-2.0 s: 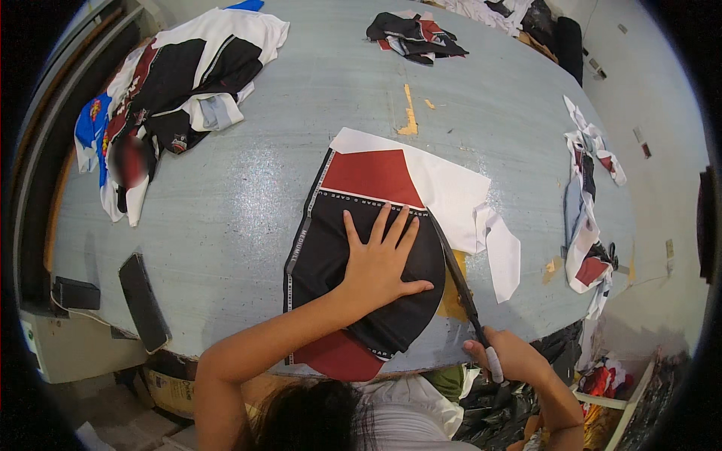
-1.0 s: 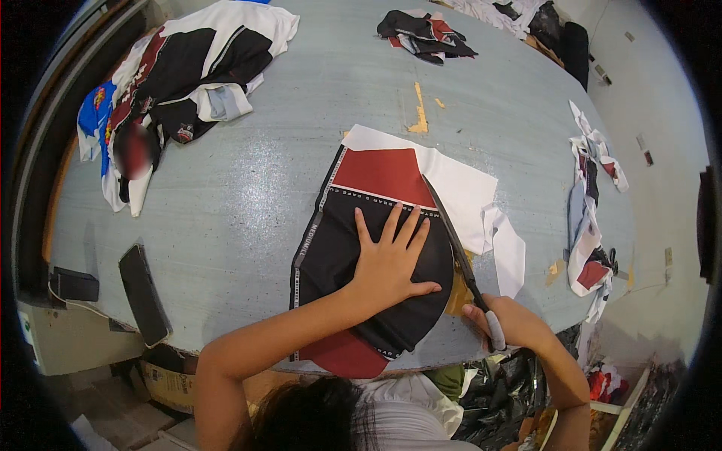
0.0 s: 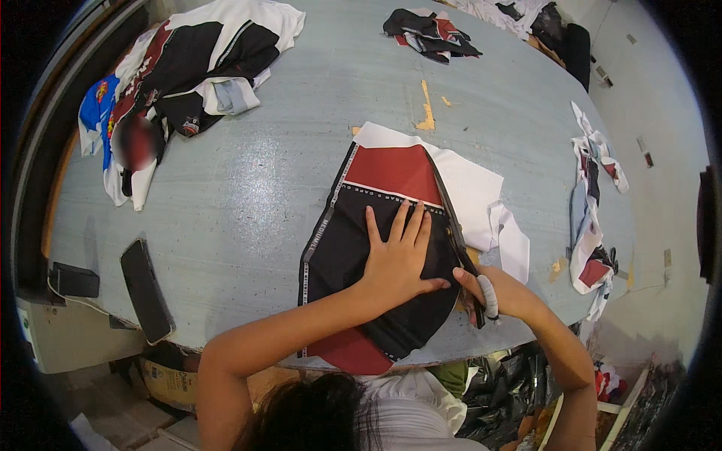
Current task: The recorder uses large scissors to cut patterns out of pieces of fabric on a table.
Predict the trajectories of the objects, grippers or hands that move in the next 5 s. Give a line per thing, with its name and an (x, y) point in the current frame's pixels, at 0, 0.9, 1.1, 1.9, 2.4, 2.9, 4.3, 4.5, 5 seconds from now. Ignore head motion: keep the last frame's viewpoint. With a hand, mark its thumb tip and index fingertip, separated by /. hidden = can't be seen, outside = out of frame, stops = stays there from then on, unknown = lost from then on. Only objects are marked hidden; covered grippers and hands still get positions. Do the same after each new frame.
large black scissors: (458, 240) (454, 226) (454, 226) (504, 343) (525, 332) (499, 340) (497, 325) (497, 325) (499, 309)
black and red sleeve piece: (380, 253) (385, 257) (386, 257) (380, 254) (415, 259) (381, 213) (372, 211) stops
large white fabric scrap: (477, 202) (477, 202) (477, 202) (549, 322) hidden hidden hidden hidden hidden
small white fabric scrap: hidden hidden hidden (408, 139) (532, 240) (503, 226) (498, 220) stops
left hand: (445, 280)/(425, 212) (420, 241)/(401, 177) (421, 242)/(401, 178) (392, 217)/(376, 179) (409, 235)/(402, 200) (451, 238)/(460, 219) (477, 268)/(479, 213) (474, 267)/(476, 207) (477, 268)/(474, 201)
right hand: (457, 268)/(469, 302) (450, 253)/(449, 270) (450, 253)/(450, 269) (491, 349)/(469, 356) (497, 360)/(487, 363) (498, 391)/(486, 390) (494, 370)/(495, 375) (495, 370)/(497, 376) (495, 354)/(503, 362)

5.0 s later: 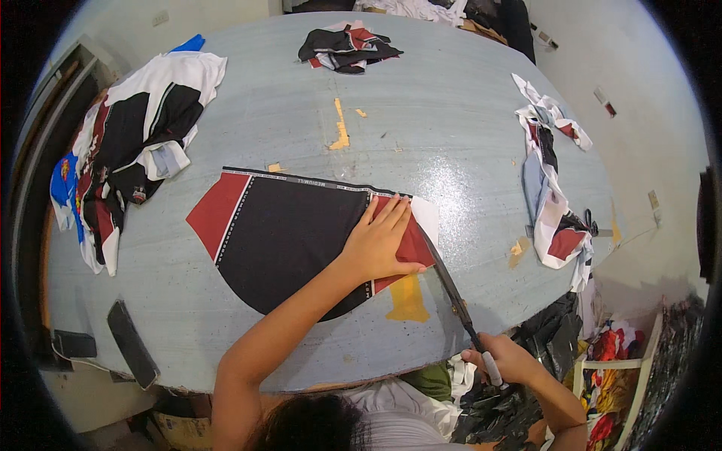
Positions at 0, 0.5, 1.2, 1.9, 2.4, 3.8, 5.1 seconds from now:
large black scissors: (459, 307) (454, 296) (451, 287) (446, 274) (444, 277) (509, 345) (543, 331)
black and red sleeve piece: (301, 239) (302, 239) (305, 241) (307, 242) (316, 258) (342, 280) (338, 55)
left hand: (423, 271)/(405, 205) (424, 272)/(402, 200) (411, 262)/(398, 198) (415, 259)/(397, 197) (417, 241)/(399, 207) (378, 292)/(348, 232) (525, 234)/(518, 215)
right hand: (462, 354)/(479, 358) (453, 338)/(475, 351) (447, 326)/(468, 339) (445, 315)/(465, 330) (443, 316)/(460, 333) (480, 354)/(458, 363) (516, 340)/(502, 342)

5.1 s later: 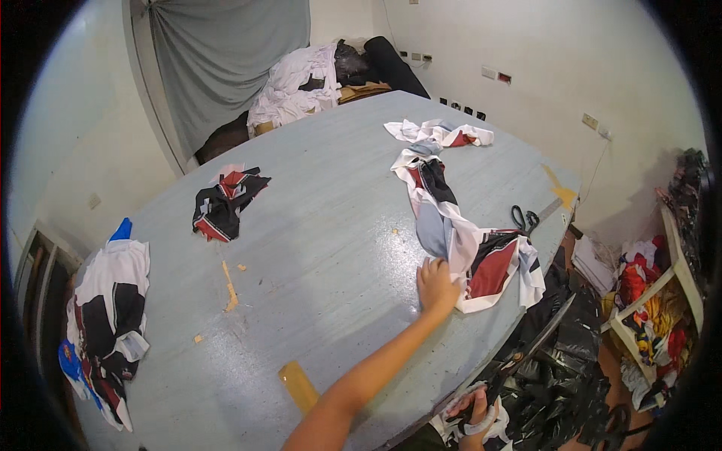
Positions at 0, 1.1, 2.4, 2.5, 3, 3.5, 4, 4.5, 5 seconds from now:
large black scissors: (517, 363) (427, 386) (440, 408) (440, 414) (406, 414) (415, 416) (408, 415) (389, 409) (376, 405)
white fabric sheet with black and red prints: (460, 239) (319, 302) (273, 319) (271, 322) (276, 330) (276, 331) (276, 332) hidden hidden
left hand: (457, 279)/(440, 265) (192, 349)/(201, 345) (299, 402)/(277, 367) (293, 401)/(274, 369) (328, 401)/(292, 361) (328, 412)/(283, 375) (330, 413)/(281, 376) unknown
right hand: (486, 389)/(475, 395) (449, 427)/(445, 424) (485, 441)/(478, 443) (492, 449)/(489, 446) outside/(462, 449) outside/(460, 446) outside/(457, 445) outside/(440, 440) (395, 447)/(424, 440)

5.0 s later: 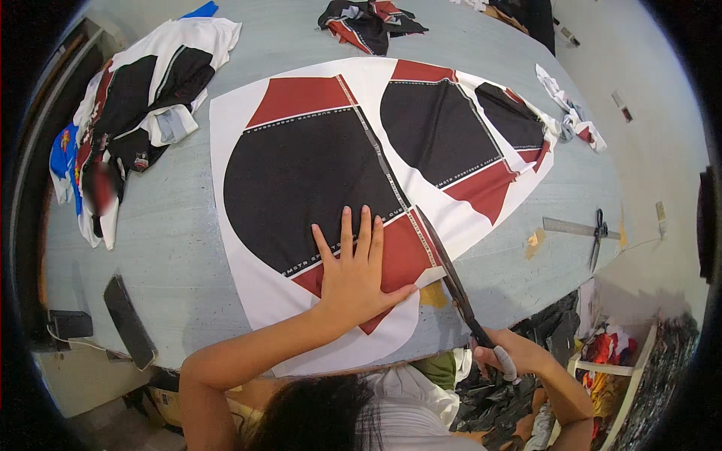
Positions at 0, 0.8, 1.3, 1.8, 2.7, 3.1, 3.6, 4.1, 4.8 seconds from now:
large black scissors: (460, 299) (452, 277) (443, 259) (434, 242) (408, 186) (401, 172) (386, 155) (377, 138) (409, 160)
white fabric sheet with black and red prints: hidden hidden (391, 170) hidden hidden hidden (400, 157) (464, 140) (464, 140)
right hand: (471, 352)/(478, 355) (455, 329)/(476, 335) (446, 306)/(465, 318) (438, 282)/(458, 310) (407, 215)/(440, 260) (401, 205)/(434, 246) (381, 171)/(413, 215) (361, 149)/(395, 183) (424, 169)/(429, 211)

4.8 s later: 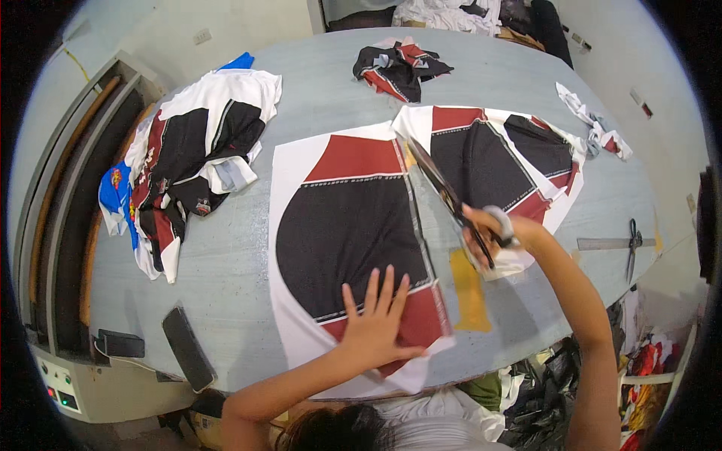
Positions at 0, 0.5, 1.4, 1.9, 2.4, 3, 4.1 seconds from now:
large black scissors: (450, 200) (481, 267) (467, 254) (402, 178) (399, 177) (402, 181) (558, 346)
black and red sleeve panel with white border: (347, 250) (334, 265) (328, 266) (329, 263) (321, 260) hidden (432, 252)
left hand: (425, 349)/(398, 278) (365, 229)/(365, 213) (346, 187)/(332, 165) stops
right hand: (464, 207)/(471, 244) (498, 290)/(499, 321) (486, 277)/(492, 309) (397, 189)/(416, 218) (402, 184)/(415, 220) (397, 180)/(407, 218) (547, 352)/(533, 344)

